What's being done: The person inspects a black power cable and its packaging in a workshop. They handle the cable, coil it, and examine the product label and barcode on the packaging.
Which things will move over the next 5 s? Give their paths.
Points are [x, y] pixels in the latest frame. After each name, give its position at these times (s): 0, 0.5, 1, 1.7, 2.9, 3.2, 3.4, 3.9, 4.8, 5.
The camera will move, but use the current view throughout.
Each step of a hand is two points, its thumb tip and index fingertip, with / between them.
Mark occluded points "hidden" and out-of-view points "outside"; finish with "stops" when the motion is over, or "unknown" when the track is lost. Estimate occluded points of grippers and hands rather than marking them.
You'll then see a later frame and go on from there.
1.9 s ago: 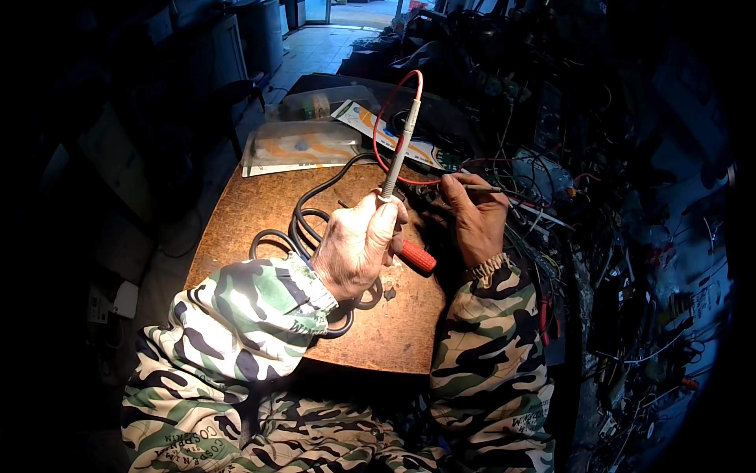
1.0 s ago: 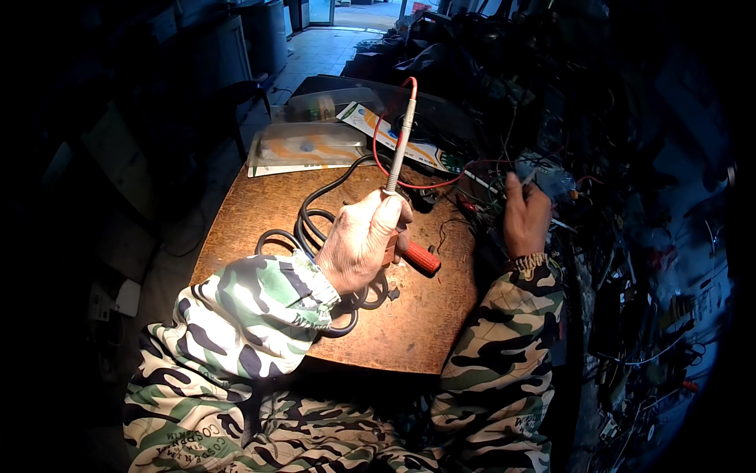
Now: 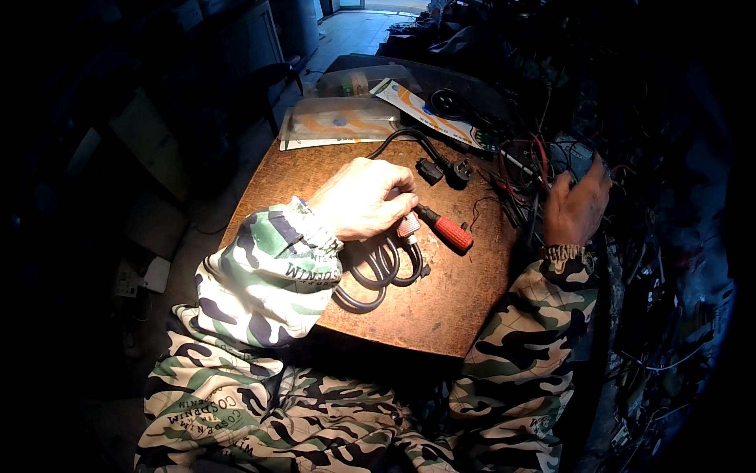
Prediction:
black power cable with plug and orange connector: [380, 258] [352, 241] [354, 243] [391, 249] [358, 240] [367, 250] [387, 246] [393, 247] [424, 170] [444, 167]
left hand: [414, 197]/[406, 198] [302, 260]/[310, 210] [325, 230]/[323, 194] [358, 249]/[398, 203] [338, 236]/[378, 195] [350, 302]/[405, 196] [362, 294]/[411, 191] [375, 275]/[396, 201] [370, 149]/[373, 126] [377, 146]/[394, 128]
right hand: [572, 164]/[587, 156] [441, 198]/[463, 195] [408, 220]/[416, 193] [467, 181]/[481, 155] [367, 266]/[371, 233] [379, 266]/[378, 239] [395, 253]/[416, 215] [393, 292]/[414, 203] [425, 205]/[433, 170] [442, 195]/[455, 164]

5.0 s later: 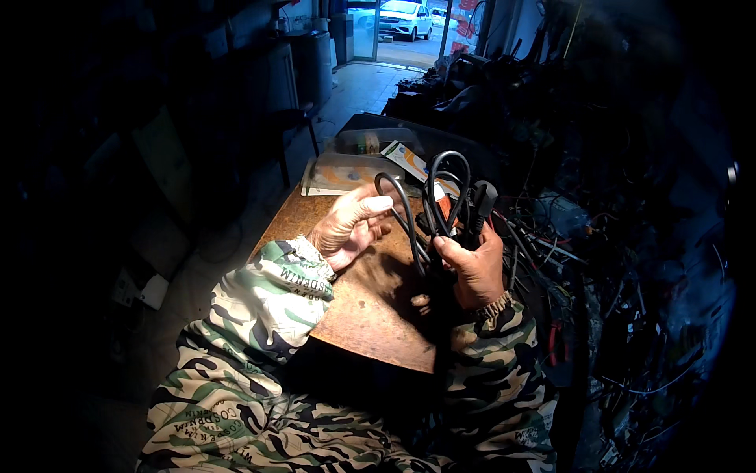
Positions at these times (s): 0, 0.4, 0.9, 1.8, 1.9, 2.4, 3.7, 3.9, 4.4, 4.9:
black power cable with plug and orange connector: [437, 219] [421, 219] [423, 222] [420, 220] [423, 219] [418, 221] [399, 225] [393, 224] [393, 229] [390, 231]
left hand: [386, 200]/[398, 185] [381, 207]/[386, 212] [377, 178]/[397, 188] [401, 221]/[412, 192] [413, 208]/[419, 192] [410, 205]/[422, 197] [387, 184]/[404, 189] [375, 177]/[395, 189] [393, 187]/[398, 190] [390, 182]/[398, 186]
right hand: [435, 241]/[446, 216] [418, 234]/[433, 208] [431, 226]/[441, 212] [415, 243]/[426, 209] [418, 242]/[431, 205] [417, 255]/[444, 198] [440, 228]/[436, 215] [426, 235]/[421, 218] [427, 229]/[418, 242] [432, 220]/[411, 238]

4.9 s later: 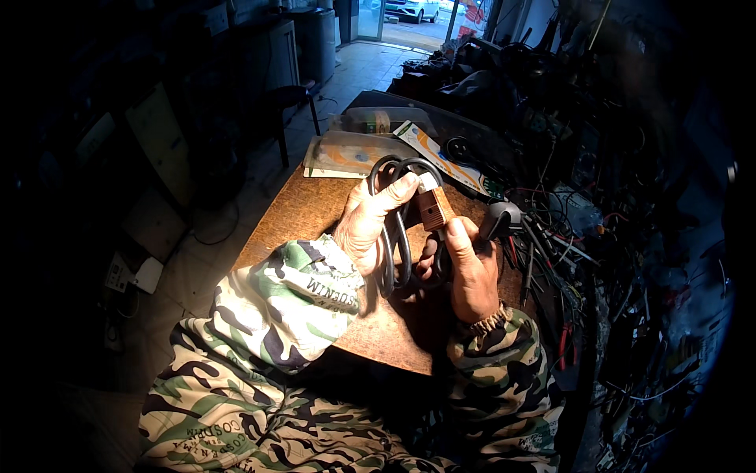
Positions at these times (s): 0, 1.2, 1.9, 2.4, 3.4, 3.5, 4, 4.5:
black power cable with plug and orange connector: [409, 225] [421, 213] [423, 213] [430, 212] [421, 233] [421, 233] [411, 228] [417, 219]
left hand: [413, 171]/[420, 175] [434, 206]/[430, 168] [450, 237]/[451, 188] [453, 251]/[453, 231] [435, 210]/[442, 210] [434, 209]/[441, 211] [424, 190]/[429, 204] [419, 178]/[428, 196]
right hand: [456, 216]/[431, 232] [411, 264]/[416, 214] [403, 267]/[401, 239] [424, 251]/[442, 226] [456, 221]/[464, 201] [463, 218]/[472, 195] [457, 222]/[455, 200] [436, 244]/[456, 193]

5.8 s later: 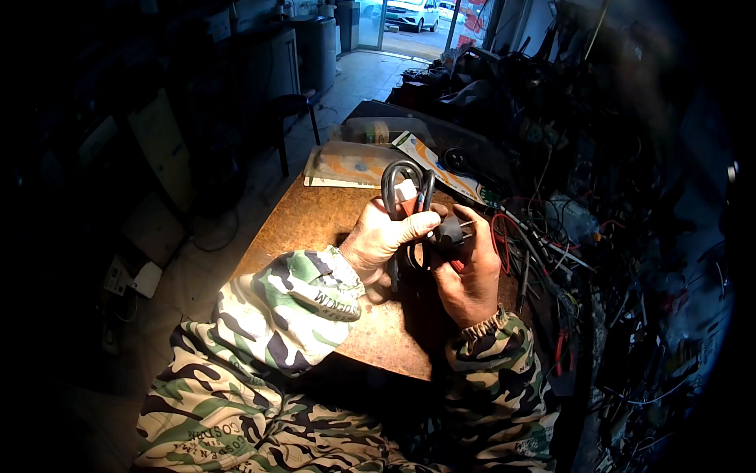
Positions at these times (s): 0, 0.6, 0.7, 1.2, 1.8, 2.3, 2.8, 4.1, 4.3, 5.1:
black power cable with plug and orange connector: [413, 213] [386, 215] [399, 199] [422, 212] [398, 228] [403, 228] [416, 218] [505, 206] [503, 207] [458, 210]
clear blister package with printed card: [352, 166] [352, 166] [352, 166] [352, 166] [352, 166] [352, 166] [352, 166] [373, 196] [384, 208] [415, 273]
left hand: [439, 214]/[434, 209] [404, 181]/[394, 185] [422, 197]/[406, 203] [421, 218]/[428, 197] [418, 198]/[419, 199] [426, 208]/[417, 199] [432, 212]/[433, 216] [344, 158]/[358, 183] [337, 194]/[370, 200] [397, 353]/[419, 293]
right hand: [437, 251]/[458, 206] [400, 276]/[404, 246] [404, 267]/[407, 242] [432, 236]/[425, 237] [437, 244]/[432, 238] [428, 249]/[431, 228] [393, 265]/[418, 215] [484, 224]/[487, 217] [482, 225]/[483, 208] [447, 241]/[447, 228]

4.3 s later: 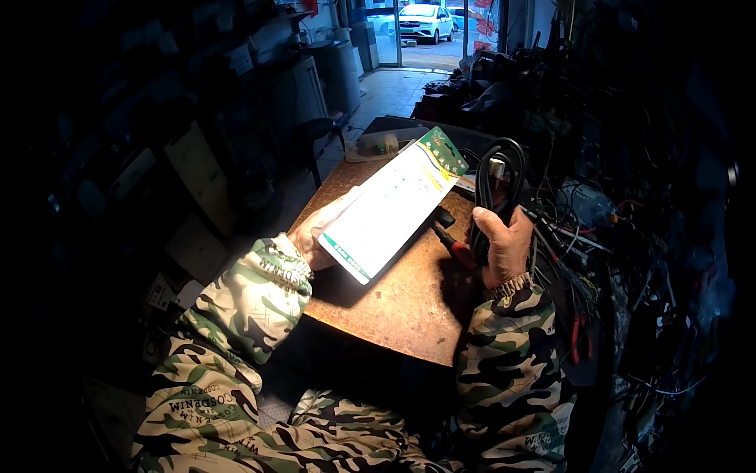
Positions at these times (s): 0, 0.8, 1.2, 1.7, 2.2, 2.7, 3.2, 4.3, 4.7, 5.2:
black power cable with plug and orange connector: [499, 192] [459, 200] [456, 201] [487, 193] [457, 199] [454, 205] [442, 211] [415, 217] [427, 215] [423, 216]
clear blister package with printed card: [392, 205] [421, 257] [421, 247] [423, 249] [412, 268] stops
left hand: [350, 194]/[381, 199] [405, 335]/[423, 276] [401, 302]/[410, 262] [405, 322]/[421, 275] [440, 195]/[445, 187] [437, 201]/[443, 191] [428, 193]/[428, 185] [402, 169]/[430, 169] [408, 171]/[438, 170] [403, 170]/[441, 168]
right hand: [478, 210]/[481, 196] [449, 229]/[451, 218] [450, 229]/[450, 217] [471, 214]/[475, 202] [441, 231]/[451, 210] [444, 233]/[451, 219] [435, 242]/[462, 204] [450, 227]/[452, 207] [478, 210]/[485, 196] [478, 211]/[479, 193]

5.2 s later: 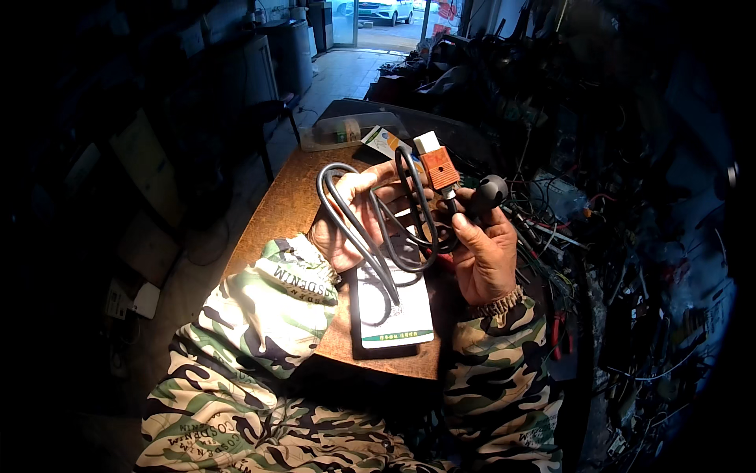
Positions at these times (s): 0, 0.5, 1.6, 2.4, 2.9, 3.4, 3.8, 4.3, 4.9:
black power cable with plug and orange connector: [396, 219] [389, 220] [430, 189] [389, 191] [389, 191] [388, 196] [371, 194] [362, 196] [395, 196]
left hand: [373, 167]/[415, 163] [375, 189]/[382, 173] [384, 176]/[408, 174] [356, 149]/[409, 157] [404, 184]/[420, 175] [412, 191]/[422, 181] [377, 161]/[393, 164] [362, 148]/[381, 155] [417, 187]/[415, 195]
right hand: [459, 215]/[458, 192] [458, 217]/[462, 193] [432, 220]/[461, 179] [425, 225]/[430, 194] [408, 241]/[407, 210] [405, 241]/[408, 221] [445, 220]/[446, 212] [473, 229]/[464, 203] [424, 227]/[429, 204]

